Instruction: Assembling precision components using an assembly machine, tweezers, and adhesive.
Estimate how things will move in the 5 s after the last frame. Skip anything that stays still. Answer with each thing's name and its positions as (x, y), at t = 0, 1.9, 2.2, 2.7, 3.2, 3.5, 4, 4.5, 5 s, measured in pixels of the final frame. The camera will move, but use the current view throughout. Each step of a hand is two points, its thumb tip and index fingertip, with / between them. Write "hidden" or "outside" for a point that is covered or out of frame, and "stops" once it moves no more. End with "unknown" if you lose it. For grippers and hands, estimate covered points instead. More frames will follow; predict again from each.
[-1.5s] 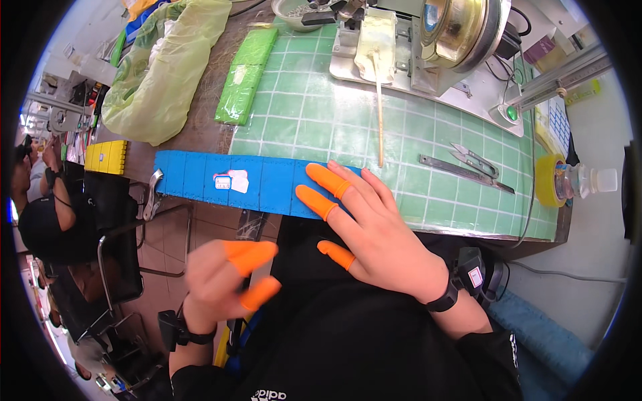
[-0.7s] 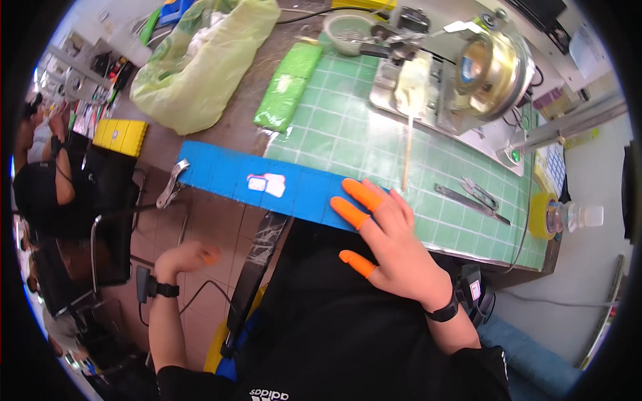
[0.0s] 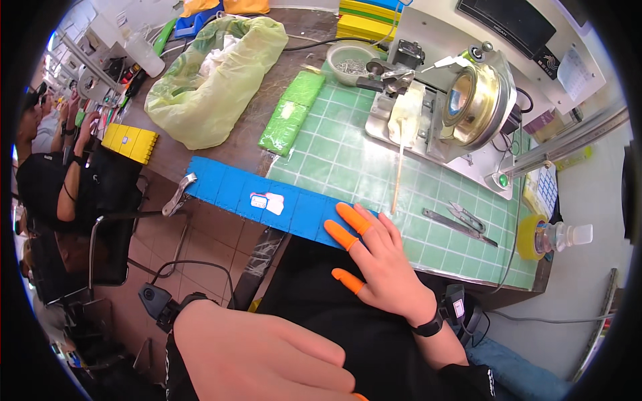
right hand: (343, 273)/(332, 228) (378, 276)/(374, 253) (410, 266)/(407, 254) (427, 252)/(419, 248) (428, 248)/(420, 245) (419, 249)/(416, 244) (399, 219)/(406, 185) (374, 217)/(381, 183) (385, 221)/(391, 186)

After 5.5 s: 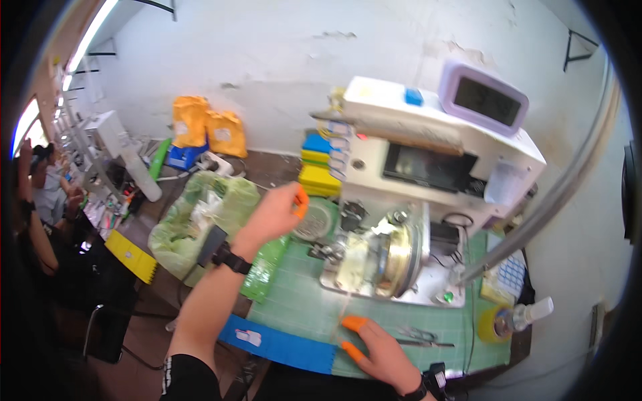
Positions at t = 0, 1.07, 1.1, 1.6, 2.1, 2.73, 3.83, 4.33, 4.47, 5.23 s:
left hand: (304, 207)/(302, 202) (305, 219)/(306, 213) (301, 218)/(302, 212) (312, 215)/(312, 211) (320, 330)/(321, 324) (313, 354)/(314, 344) (300, 318)/(299, 310) (337, 246)/(342, 239) (338, 249)/(343, 242) (335, 252)/(341, 245)
right hand: (345, 348)/(346, 324) (347, 352)/(348, 333) (346, 351)/(347, 334) (351, 350)/(351, 334) (345, 353)/(350, 333) (318, 349)/(320, 335) (326, 332)/(323, 320) (368, 258)/(360, 246) (365, 255)/(356, 246) (349, 258)/(356, 253)

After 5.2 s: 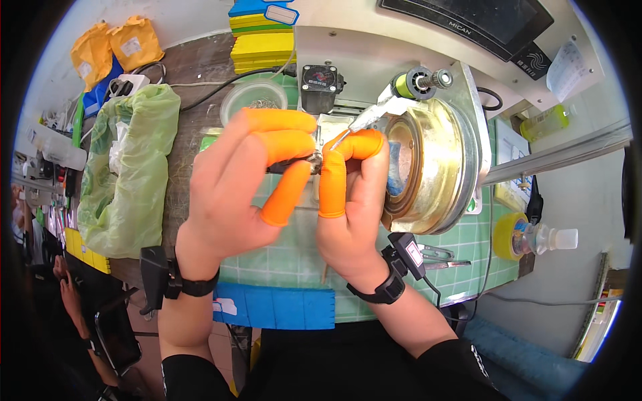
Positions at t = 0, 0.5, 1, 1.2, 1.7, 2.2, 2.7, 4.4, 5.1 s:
left hand: (293, 157)/(301, 144) (294, 172)/(293, 169) (292, 192)/(303, 165) (295, 189)/(302, 167) (295, 192)/(304, 170) (242, 183)/(225, 173) (238, 208)/(244, 191) (394, 400)/(401, 398) (414, 377)/(412, 365)
right hand: (320, 161)/(330, 149) (318, 163)/(330, 154) (314, 168)/(324, 155) (314, 168)/(324, 156) (333, 165)/(329, 152) (317, 172)/(313, 157) (275, 207)/(272, 160) (552, 378)/(567, 349) (598, 141)/(603, 127)

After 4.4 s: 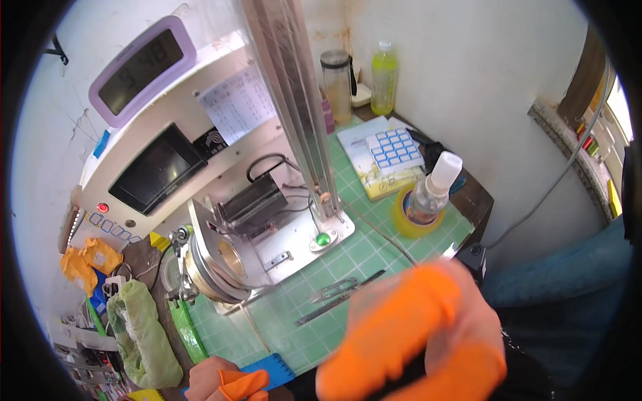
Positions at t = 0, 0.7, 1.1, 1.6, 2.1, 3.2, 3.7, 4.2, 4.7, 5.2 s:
left hand: (273, 400)/(254, 392) (259, 378)/(246, 368) (255, 378)/(239, 361) (264, 380)/(248, 357) (243, 398)/(224, 365) (229, 397)/(219, 369) (227, 395)/(217, 368) (233, 398)/(223, 373) (264, 400)/(258, 393) (266, 368)/(253, 362)
right hand: (389, 379)/(355, 344) (315, 102)/(323, 73) (342, 175)/(336, 155) (347, 193)/(345, 188) (306, 124)/(324, 115) (302, 125)/(318, 113) (325, 143)/(336, 139) (298, 331)/(297, 317) (293, 378)/(284, 366) (244, 386)/(223, 371)

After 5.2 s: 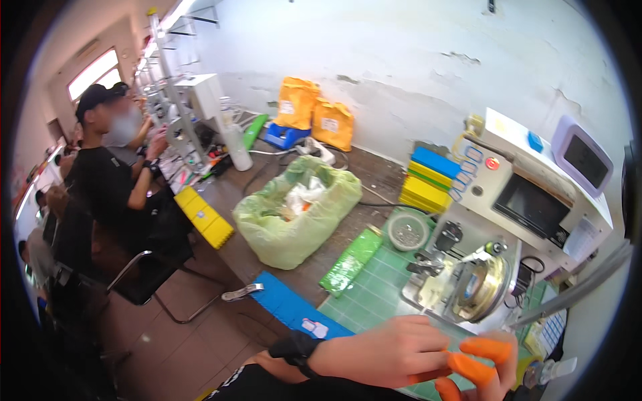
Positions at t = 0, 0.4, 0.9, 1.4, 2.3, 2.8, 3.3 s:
hair-thin wire strand: hidden (432, 390) outside outside outside outside hidden
left hand: (437, 373)/(443, 362) (357, 398)/(371, 393) outside outside outside outside outside
right hand: (430, 375)/(451, 356) (447, 393)/(457, 377) outside outside outside outside outside/(390, 389)

